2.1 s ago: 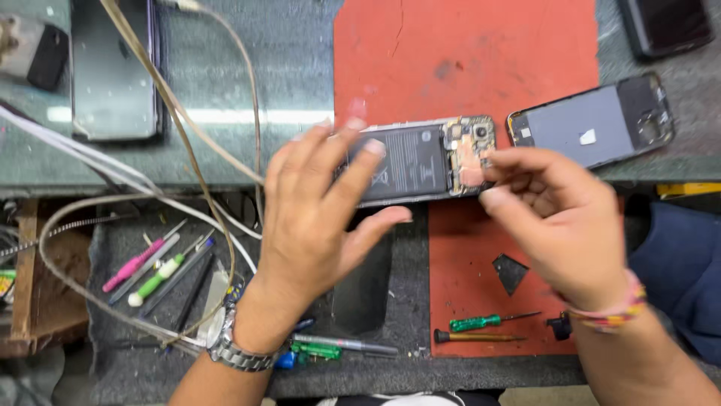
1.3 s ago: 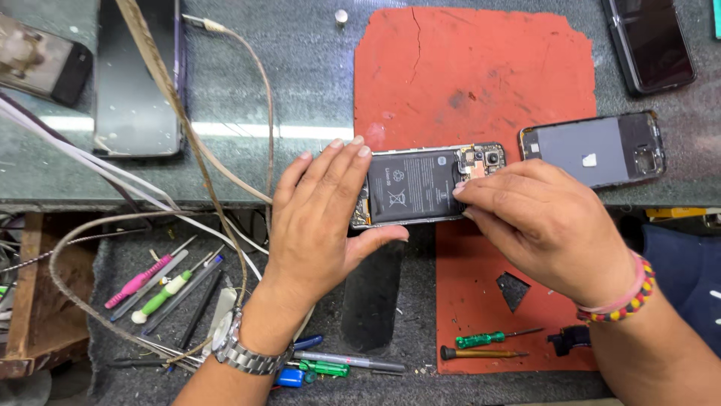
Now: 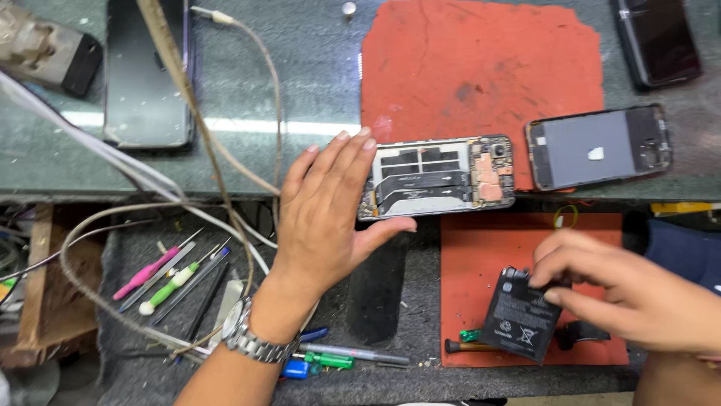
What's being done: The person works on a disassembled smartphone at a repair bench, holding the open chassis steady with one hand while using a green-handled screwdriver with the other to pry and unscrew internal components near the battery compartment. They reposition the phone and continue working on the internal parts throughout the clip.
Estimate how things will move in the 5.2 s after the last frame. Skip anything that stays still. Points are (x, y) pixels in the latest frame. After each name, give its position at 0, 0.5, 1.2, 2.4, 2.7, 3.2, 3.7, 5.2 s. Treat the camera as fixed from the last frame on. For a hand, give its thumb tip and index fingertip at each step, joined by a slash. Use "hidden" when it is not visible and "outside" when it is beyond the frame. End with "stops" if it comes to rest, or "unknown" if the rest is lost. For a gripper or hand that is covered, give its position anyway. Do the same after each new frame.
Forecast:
open smartphone chassis: (428, 177) (426, 178) (425, 179) (425, 179) (426, 179) (427, 177) (431, 175) (410, 175)
black flex ribbon cable: (421, 180) (421, 180) (421, 180) (421, 180) (421, 180) (421, 180) (422, 179) (378, 188)
left hand: (412, 224)/(366, 140) (408, 224)/(370, 156) (407, 226)/(370, 157) (408, 225)/(368, 158) (408, 224)/(370, 157) (409, 223)/(372, 156) (411, 223)/(375, 154) (403, 225)/(340, 131)
right hand: (556, 302)/(540, 290) (523, 262)/(488, 195) (494, 270)/(476, 188) (532, 256)/(479, 207) (495, 252)/(504, 191) (467, 218)/(477, 194) (450, 194)/(459, 197) (404, 224)/(396, 199)

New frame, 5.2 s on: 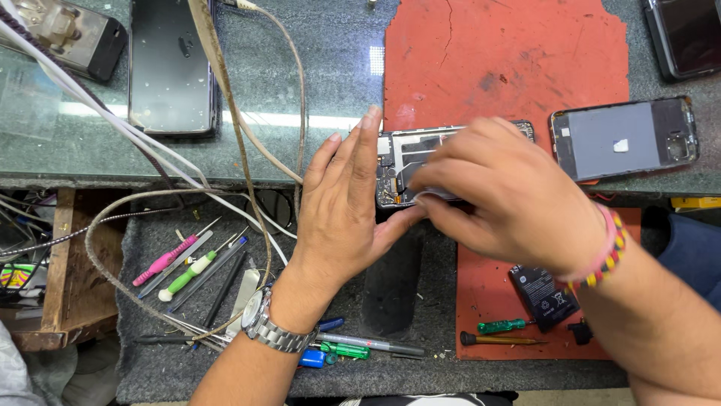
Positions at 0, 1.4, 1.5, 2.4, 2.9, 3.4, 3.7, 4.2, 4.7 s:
open smartphone chassis: (434, 164) (428, 167) (440, 166) (448, 167) (448, 165) (449, 174) (449, 175) (450, 176) (433, 175)
black flex ribbon cable: (410, 173) (513, 212) (509, 208) (556, 256) (574, 266) stops
green-handled flat screwdriver: (510, 325) (510, 325) (510, 325) (510, 325) (507, 326) (623, 181) (566, 185) (537, 178) (462, 172)
left hand: (423, 215)/(366, 117) (426, 215)/(368, 119) (428, 213)/(371, 119) (424, 213)/(403, 148) (424, 212)/(404, 146) (424, 222)/(405, 157) stops
right hand: (428, 212)/(421, 187) (445, 189)/(445, 179) (477, 174)/(465, 159) (562, 278)/(559, 259) (517, 341)/(495, 322) (552, 183)/(576, 172) (508, 183)/(526, 180) (486, 154)/(485, 139) (461, 158)/(456, 143)

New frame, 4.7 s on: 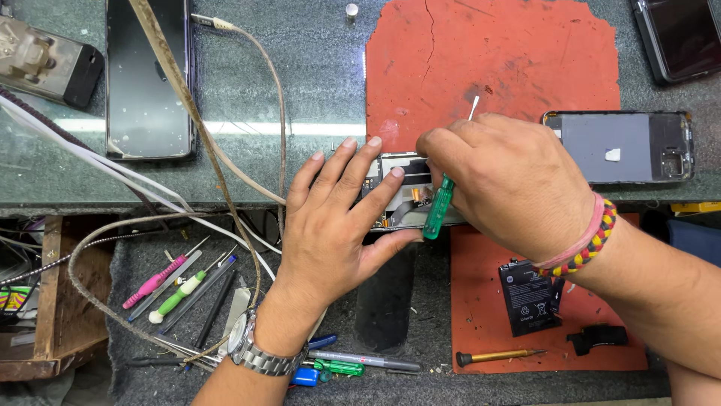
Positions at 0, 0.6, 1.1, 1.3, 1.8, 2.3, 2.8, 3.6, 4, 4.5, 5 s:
open smartphone chassis: (421, 189) (425, 191) (415, 199) (418, 196) (438, 187) (413, 195) (428, 188) (441, 189) (448, 192) (418, 172) (422, 176)
green-handled flat screwdriver: (444, 194) (446, 204) (434, 219) (433, 216) (473, 195) (432, 224) (444, 207) (668, 213) (577, 201) (562, 193) (541, 196)
left hand: (414, 236)/(398, 173) (417, 236)/(399, 171) (415, 234)/(395, 171) (415, 233)/(397, 169) (417, 233)/(396, 171) (412, 229)/(397, 167) (416, 229)/(398, 166) (421, 233)/(404, 172) (422, 237)/(401, 174) (393, 221)/(389, 173) (387, 230)/(413, 195)
right hand: (448, 173)/(442, 158) (451, 180)/(442, 164) (425, 178)/(428, 166) (437, 176)/(434, 162) (472, 169)/(457, 159) (434, 196)/(436, 171) (440, 177)/(440, 155) (592, 173)/(585, 174) (519, 189)/(548, 183) (501, 183)/(520, 176) (484, 196)/(503, 192)

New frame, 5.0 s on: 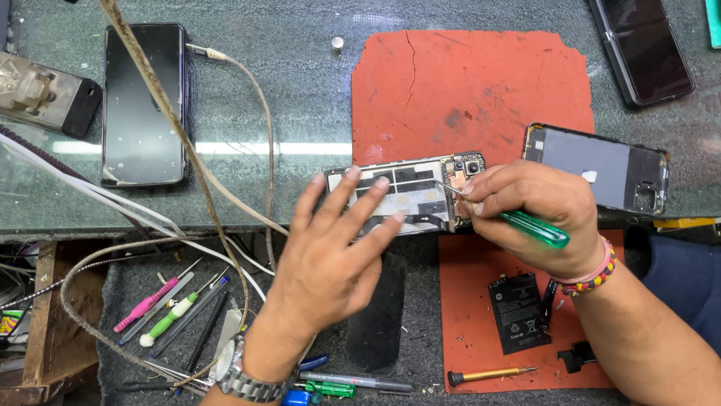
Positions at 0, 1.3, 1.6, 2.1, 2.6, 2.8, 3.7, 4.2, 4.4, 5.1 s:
green-handled flat screwdriver: (514, 218) (513, 210) (509, 216) (512, 214) (506, 215) (502, 209) (512, 208) (500, 207) (506, 205) (510, 207)
right hand: (468, 215)/(485, 212) (467, 207)/(485, 204) (464, 210)/(482, 205) (465, 209)/(484, 206) (462, 207)/(479, 203) (461, 203)/(475, 197) (463, 202)/(483, 199) stops

